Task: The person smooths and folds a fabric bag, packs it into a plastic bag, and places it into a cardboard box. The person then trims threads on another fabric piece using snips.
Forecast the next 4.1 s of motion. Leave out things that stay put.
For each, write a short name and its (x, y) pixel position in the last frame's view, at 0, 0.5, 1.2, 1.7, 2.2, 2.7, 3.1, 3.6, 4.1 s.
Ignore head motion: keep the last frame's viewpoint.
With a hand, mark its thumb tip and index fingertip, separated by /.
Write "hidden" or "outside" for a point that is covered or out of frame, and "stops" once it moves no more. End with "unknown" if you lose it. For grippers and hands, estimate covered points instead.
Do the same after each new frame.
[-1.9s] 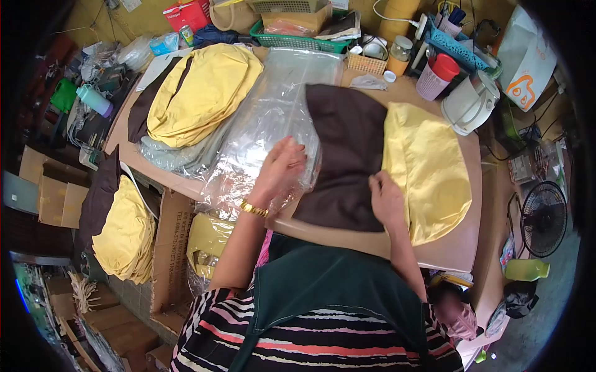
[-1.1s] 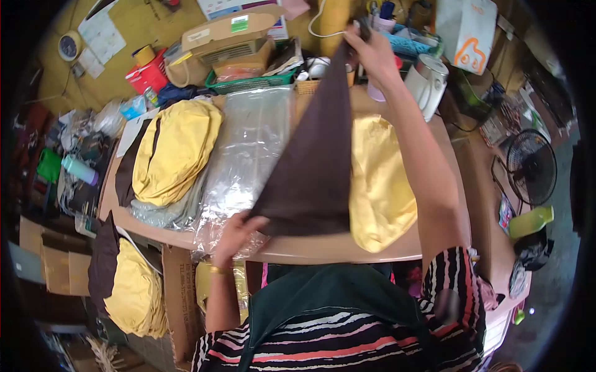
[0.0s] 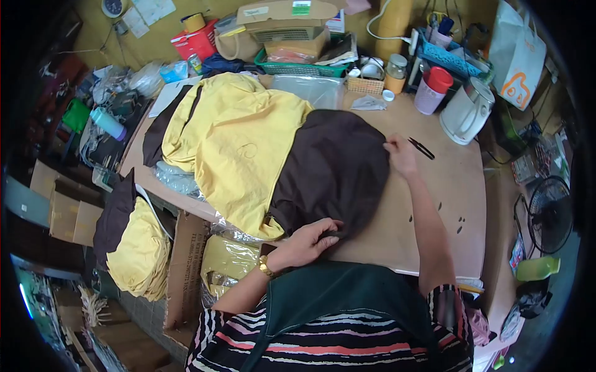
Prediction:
yellow fabric bag with brown lining: (284, 167) (304, 184) (313, 188) (316, 176) (315, 176) (357, 129) (355, 110) (355, 98) (350, 170)
left hand: (335, 240)/(332, 231) (313, 191)/(312, 184) (168, 188)/(165, 189) (333, 197)/(325, 184) (325, 194)/(323, 190) (383, 214)/(395, 205) (352, 193)/(356, 169) (320, 193)/(316, 125) (337, 220)/(326, 197)
right hand: (385, 146)/(388, 146) (372, 234)/(364, 226) (388, 225)/(391, 209) (388, 232)/(386, 216) (387, 246)/(383, 233) (356, 190)/(358, 164) (366, 121)/(372, 95) (411, 119)/(405, 99) (380, 201)/(376, 195)

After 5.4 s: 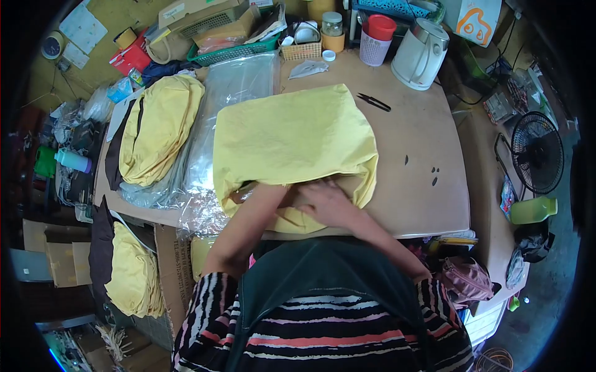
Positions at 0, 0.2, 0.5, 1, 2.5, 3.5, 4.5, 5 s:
yellow fabric bag with brown lining: (296, 144) (303, 139) (313, 127) (324, 130) (287, 128) (279, 139) (297, 142) (296, 145)
left hand: (314, 158)/(316, 150) (301, 211)/(305, 198) (282, 187)/(268, 184) (292, 185)/(282, 191) (269, 216)/(267, 193) (339, 171)/(336, 162) (264, 189)/(264, 183) (252, 203)/(240, 180)
right hand: (300, 202)/(300, 183) (345, 161)/(346, 158) (325, 163)/(325, 164) (299, 190)/(300, 184) (329, 192)/(331, 184) (357, 175)/(356, 170) (378, 161)/(371, 162) (387, 150)/(378, 147)

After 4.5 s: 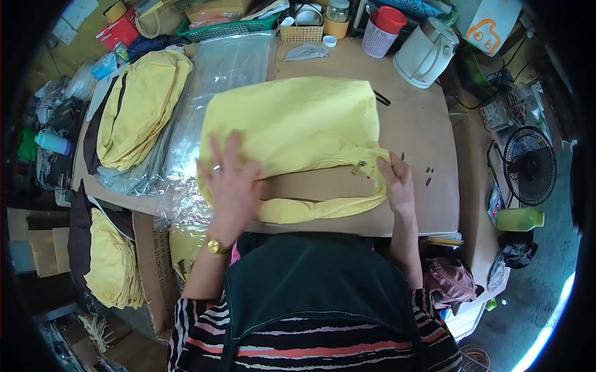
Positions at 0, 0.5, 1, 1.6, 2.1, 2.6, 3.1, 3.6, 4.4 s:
yellow fabric bag with brown lining: (293, 130) (291, 134) (296, 137) (269, 121) (282, 111) (276, 113) (276, 113) (281, 107) (263, 108)
left hand: (253, 179)/(254, 173) (239, 195)/(227, 168) (246, 220)/(233, 171) (293, 202)/(287, 167) (305, 179)/(298, 190) (310, 152)/(303, 163) (320, 162)/(308, 163) (308, 199)/(293, 194) (309, 132)/(291, 140)
right hand: (378, 158)/(369, 158) (388, 147)/(378, 143) (397, 144)/(388, 141) (363, 146)/(364, 152) (360, 146)/(345, 159) (338, 160)/(340, 172) (346, 146)/(335, 159) (353, 124)/(351, 134) (343, 142)/(338, 154)

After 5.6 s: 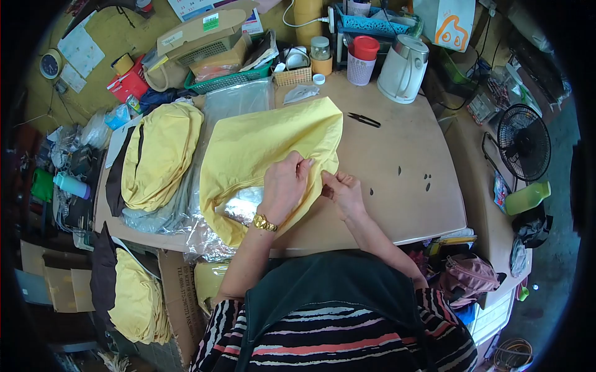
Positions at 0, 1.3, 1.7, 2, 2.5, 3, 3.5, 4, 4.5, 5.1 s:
yellow fabric bag with brown lining: (268, 147) (278, 136) (281, 131) (288, 126) (296, 135) (295, 131) (284, 126) (325, 183) (332, 180) (327, 152)
left hand: (310, 160)/(299, 169) (289, 193)/(277, 200) (300, 177)/(285, 184) (302, 193)/(283, 194) (292, 190)/(283, 192) (289, 192)/(301, 194) (253, 182)/(268, 176) (233, 174)/(232, 166) (238, 144)/(238, 149) (280, 121)/(274, 119)
right hand: (324, 173)/(321, 177) (317, 141)/(317, 137) (306, 186)/(301, 178) (323, 171)/(319, 164) (319, 175)/(310, 167) (345, 163)/(331, 160) (322, 191)/(324, 180) (394, 143)/(401, 126) (398, 139)/(398, 141) (389, 115)/(387, 114)

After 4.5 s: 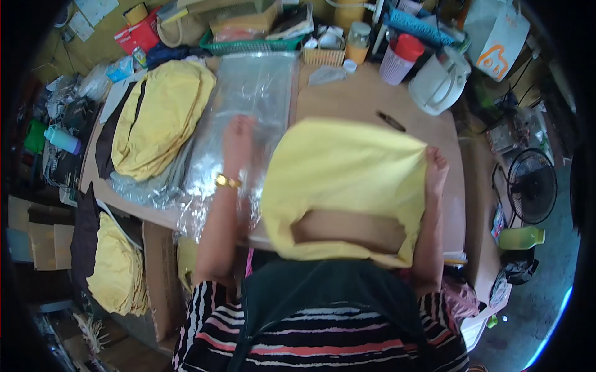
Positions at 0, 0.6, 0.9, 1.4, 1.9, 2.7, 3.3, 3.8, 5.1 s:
yellow fabric bag with brown lining: (345, 177) (349, 148) (357, 84) (308, 175) (300, 174) (305, 180) (295, 161) (298, 166) (333, 174)
left hand: (253, 120)/(251, 125) (306, 103)/(298, 99) (211, 108)/(212, 100) (229, 206)/(233, 201) (249, 212)/(246, 205) (245, 186)/(234, 173) (279, 208)/(281, 211) (245, 188)/(235, 189) (345, 180)/(342, 153)
right hand: (423, 152)/(421, 152) (425, 127)/(421, 125) (486, 147)/(480, 140) (403, 199)/(405, 193) (390, 186)/(385, 180) (380, 159)/(381, 151) (266, 163)/(276, 159) (263, 170)/(275, 170) (388, 198)/(395, 199)

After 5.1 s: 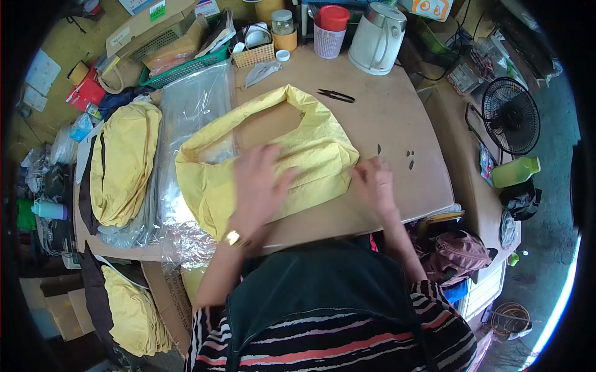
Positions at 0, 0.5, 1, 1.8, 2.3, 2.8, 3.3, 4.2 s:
yellow fabric bag with brown lining: (284, 167) (275, 170) (285, 184) (284, 173) (283, 168) (286, 188) (281, 181) (278, 175)
left hand: (291, 171)/(278, 146) (351, 162)/(334, 161) (241, 216)/(245, 202) (233, 223)/(231, 220) (276, 192)/(251, 161) (278, 213)/(248, 186) (288, 201)/(270, 169) (175, 173)/(202, 155)
right hand: (352, 173)/(361, 172) (345, 188)/(349, 172) (349, 180)/(356, 173) (370, 181)/(364, 179) (309, 170)/(314, 140) (319, 194)/(330, 160) (290, 202)/(293, 162) (373, 112)/(333, 108)

